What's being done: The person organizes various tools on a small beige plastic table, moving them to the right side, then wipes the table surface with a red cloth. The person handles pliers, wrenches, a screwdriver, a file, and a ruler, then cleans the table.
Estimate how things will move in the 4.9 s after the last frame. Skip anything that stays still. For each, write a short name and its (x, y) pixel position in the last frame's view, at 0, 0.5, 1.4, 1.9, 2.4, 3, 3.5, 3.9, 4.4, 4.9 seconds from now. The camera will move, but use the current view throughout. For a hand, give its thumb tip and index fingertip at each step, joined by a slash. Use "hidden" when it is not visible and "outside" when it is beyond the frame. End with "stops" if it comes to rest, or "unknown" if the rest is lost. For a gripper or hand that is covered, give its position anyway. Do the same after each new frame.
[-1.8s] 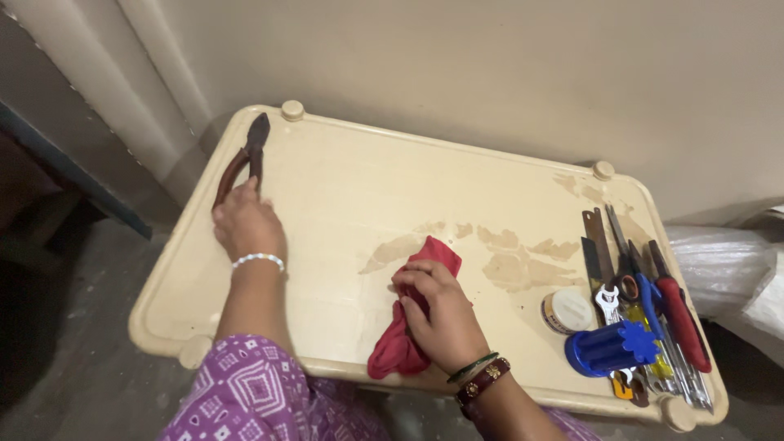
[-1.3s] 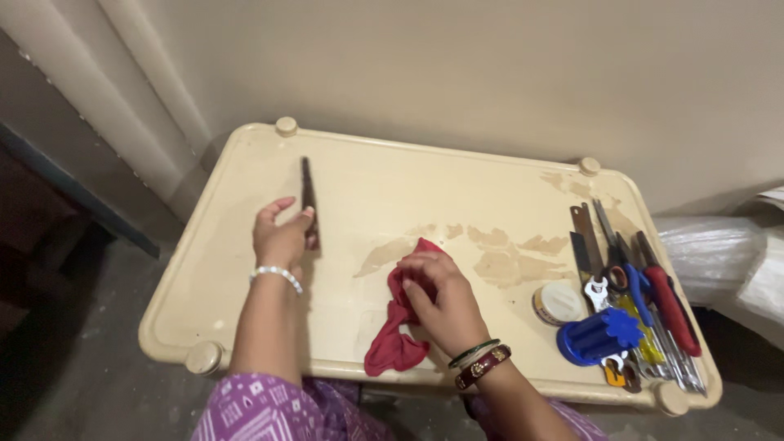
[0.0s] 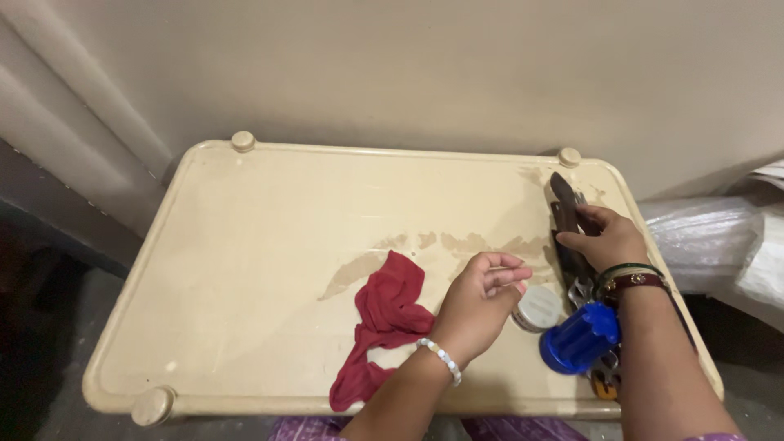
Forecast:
red-and-black-handled pliers: (641, 302) (641, 302) (641, 254) (618, 218) (618, 221) (634, 227) stops
red cloth: (385, 321) (385, 321) (385, 321) (385, 321) (385, 321) (398, 308) (422, 307) (457, 264) (462, 210) (461, 162)
blue plastic holder: (579, 338) (579, 338) (580, 344) (582, 344) (578, 347) (561, 343) (561, 343) (561, 343) (561, 343) hidden
left hand: (520, 287)/(516, 267) (566, 342)/(560, 285) (581, 371)/(590, 323) (571, 371)/(591, 326) (563, 363)/(585, 322) (378, 318)/(392, 281) (431, 281)/(430, 250) (388, 287)/(363, 232) (385, 288)/(343, 228) (390, 287)/(338, 229)
right hand: (561, 238)/(580, 209) (581, 258)/(569, 225) (651, 284)/(663, 277) (619, 243)/(633, 227) (632, 239)/(633, 222) (501, 264)/(492, 234) (451, 292)/(442, 251) (439, 297)/(470, 252) (450, 228)/(474, 205) (465, 165)/(476, 143)

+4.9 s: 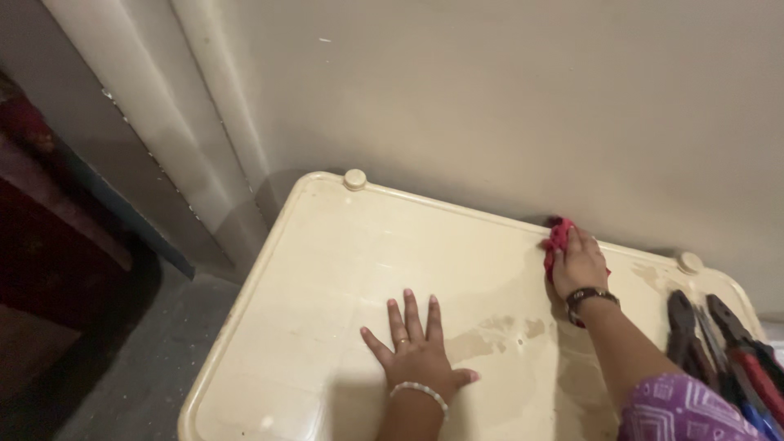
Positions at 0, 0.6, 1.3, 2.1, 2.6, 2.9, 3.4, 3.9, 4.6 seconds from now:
red cloth: (560, 245) (562, 238) (516, 216) (453, 202) (371, 196) (381, 190) (484, 212) (440, 215) (374, 182)
left hand: (481, 378)/(429, 296) (478, 381)/(429, 297) (442, 346)/(396, 272) (437, 357)/(392, 279) (438, 352)/(391, 279) (438, 354)/(391, 279) (443, 350)/(390, 278) (444, 348)/(389, 278) (414, 355)/(356, 278)
right hand: (558, 246)/(572, 225) (563, 228)/(571, 230) (518, 212)/(536, 219) (457, 197)/(469, 203) (379, 198)/(377, 180) (390, 198)/(395, 191) (497, 209)/(485, 201) (445, 209)/(451, 192) (382, 169)/(387, 170)

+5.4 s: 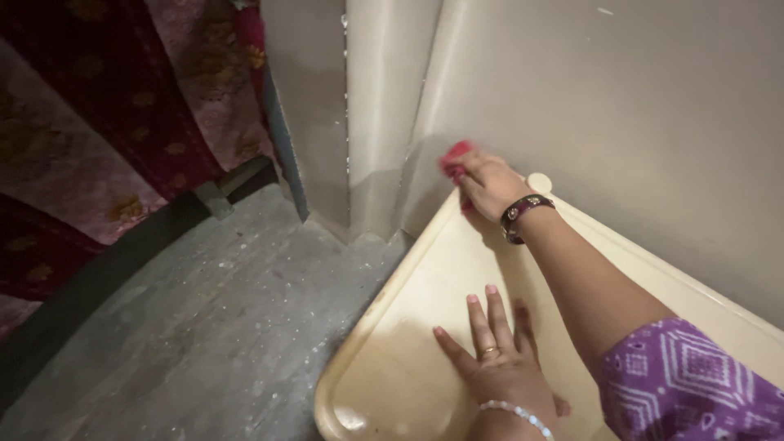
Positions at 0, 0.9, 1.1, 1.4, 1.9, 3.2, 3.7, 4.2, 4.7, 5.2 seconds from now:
red cloth: (459, 165) (462, 164) (503, 166) (497, 184) (433, 199) (396, 285) (388, 324) (359, 342) (383, 374) (338, 355)
left hand: (565, 413)/(515, 298) (572, 405)/(523, 293) (569, 399)/(521, 294) (562, 366)/(523, 291) (512, 401)/(499, 332) (431, 411)/(424, 415) (245, 350)/(302, 345) (273, 355)/(304, 339) (254, 340)/(278, 320) (228, 352)/(275, 312)
right hand: (462, 176)/(452, 167) (460, 162)/(470, 158) (436, 195)/(440, 198) (428, 187)/(441, 179) (433, 204)/(441, 193) (353, 326)/(343, 321) (331, 373)/(329, 366) (344, 437)/(337, 414) outside/(344, 434) (335, 404)/(312, 388)

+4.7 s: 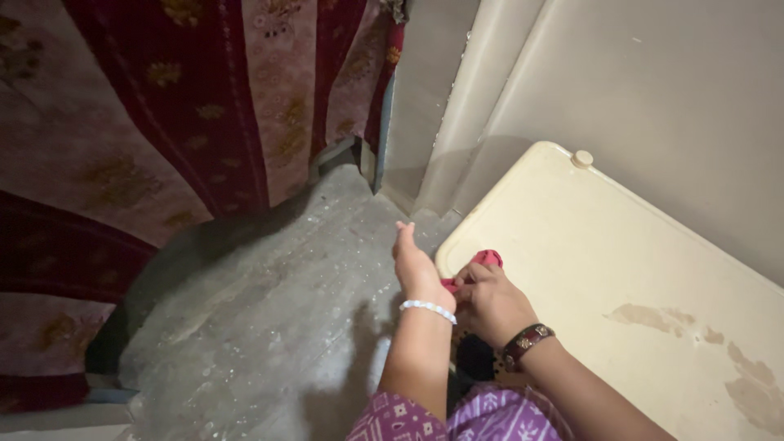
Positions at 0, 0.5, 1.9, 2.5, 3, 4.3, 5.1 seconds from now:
red cloth: (481, 261) (452, 247) (601, 334) (681, 316) (702, 290) (745, 300) (729, 318)
left hand: (407, 224)/(407, 227) (391, 229)/(410, 219) (572, 317)/(536, 281) (656, 349)/(629, 298) (652, 369)/(630, 312) (654, 357)/(626, 317) (659, 359)/(629, 323)
right hand: (463, 316)/(452, 298) (447, 278)/(432, 267) (600, 367)/(595, 346) (659, 346)/(667, 314) (693, 316)/(698, 293) (741, 312)/(738, 286) (719, 344)/(721, 315)

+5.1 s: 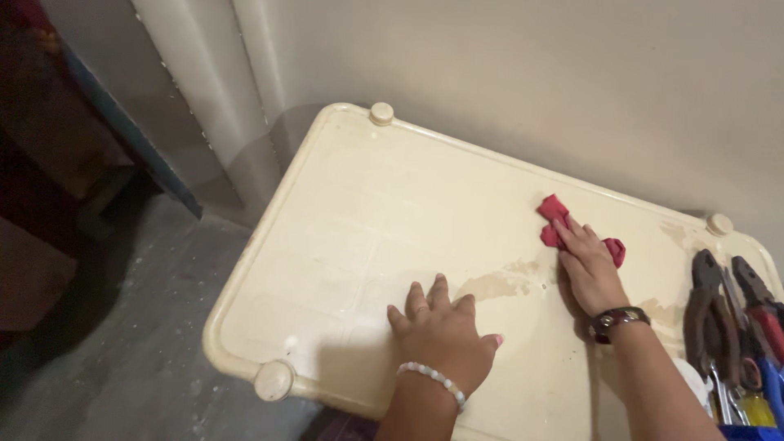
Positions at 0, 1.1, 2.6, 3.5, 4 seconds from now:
red cloth: (566, 229) (560, 276) (541, 377) (583, 302) (573, 271)
left hand: (496, 341)/(464, 302) (487, 350)/(493, 319) (502, 363)/(489, 323) (494, 355)/(470, 298) (491, 351)/(467, 297)
right hand: (566, 259)/(560, 228) (545, 308)/(560, 275) (507, 417)/(521, 373) (565, 330)/(572, 296) (575, 299)/(571, 262)

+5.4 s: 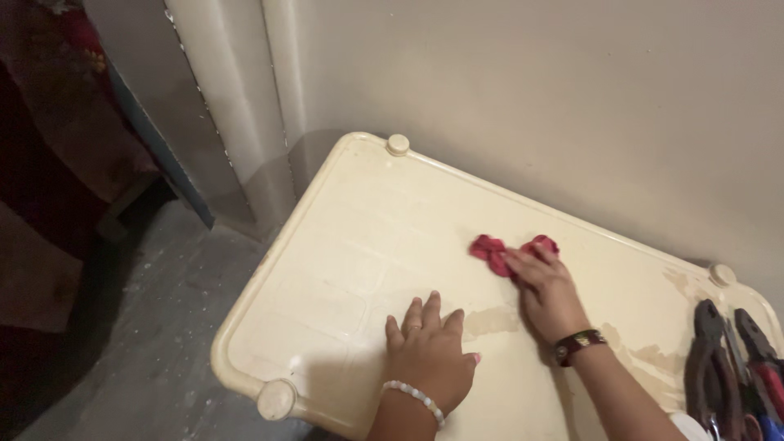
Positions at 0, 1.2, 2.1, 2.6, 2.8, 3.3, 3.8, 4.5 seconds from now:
red cloth: (505, 254) (494, 219) (552, 256) (561, 273) (544, 287) (569, 308) (524, 327) (544, 374)
left hand: (476, 357)/(454, 313) (478, 355)/(454, 317) (473, 353)/(465, 325) (467, 351)/(465, 324) (459, 347)/(465, 323) (451, 350)/(457, 317) (457, 354)/(459, 319) (449, 369)/(461, 333)
right hand: (530, 283)/(511, 257) (502, 249)/(495, 223) (524, 278)/(545, 249) (550, 293)/(560, 267) (516, 313)/(535, 281) (551, 333)/(566, 301) (536, 370)/(520, 325) (549, 398)/(544, 370)

